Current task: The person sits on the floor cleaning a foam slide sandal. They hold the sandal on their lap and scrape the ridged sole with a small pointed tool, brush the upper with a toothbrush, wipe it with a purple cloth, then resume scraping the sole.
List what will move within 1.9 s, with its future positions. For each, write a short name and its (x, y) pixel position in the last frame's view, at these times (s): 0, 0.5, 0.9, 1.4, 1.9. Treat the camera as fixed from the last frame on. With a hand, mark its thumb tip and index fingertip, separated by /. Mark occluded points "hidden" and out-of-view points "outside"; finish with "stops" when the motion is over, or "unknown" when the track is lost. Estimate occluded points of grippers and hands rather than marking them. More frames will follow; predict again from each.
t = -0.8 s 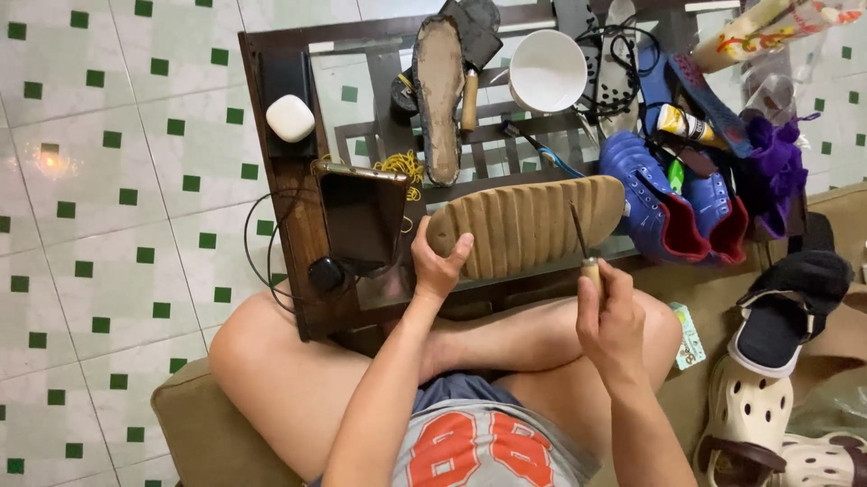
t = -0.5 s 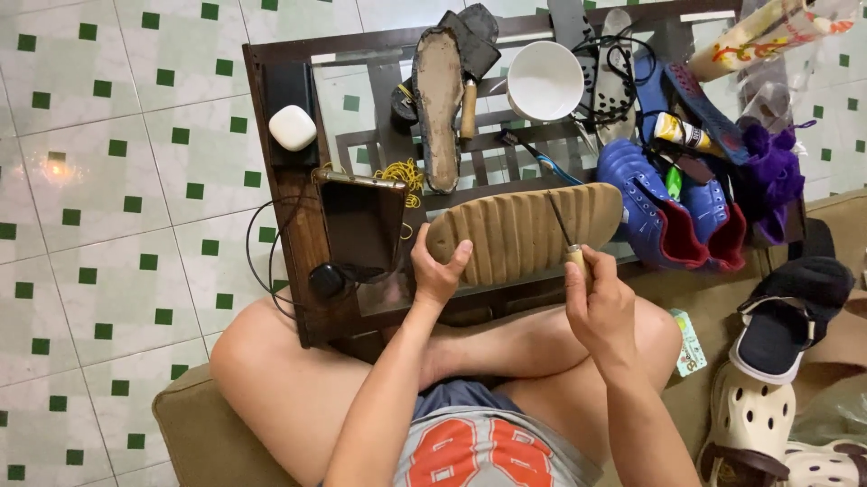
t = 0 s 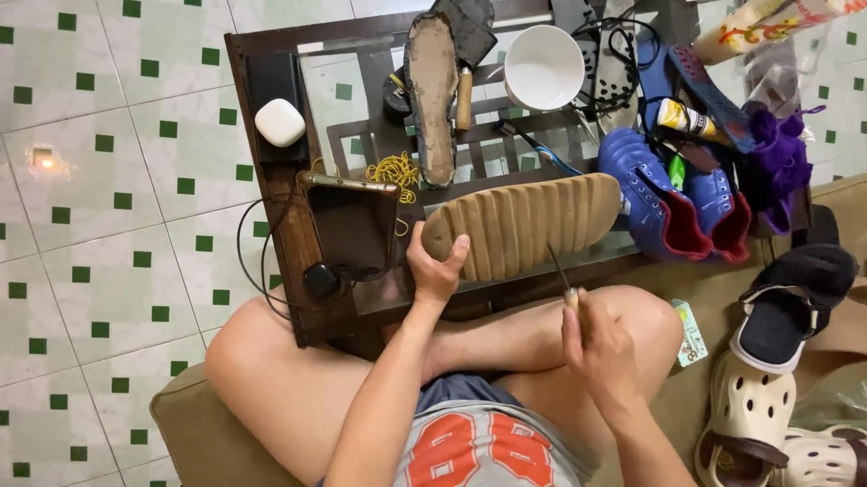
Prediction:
small pointed tool with pale wooden handle: (566, 284) (598, 268) (582, 234) (593, 307) (603, 227)
right hand: (565, 311)/(574, 296) (598, 297)/(612, 282) (583, 260)/(594, 246) (602, 333)/(609, 320) (606, 252)/(614, 236)

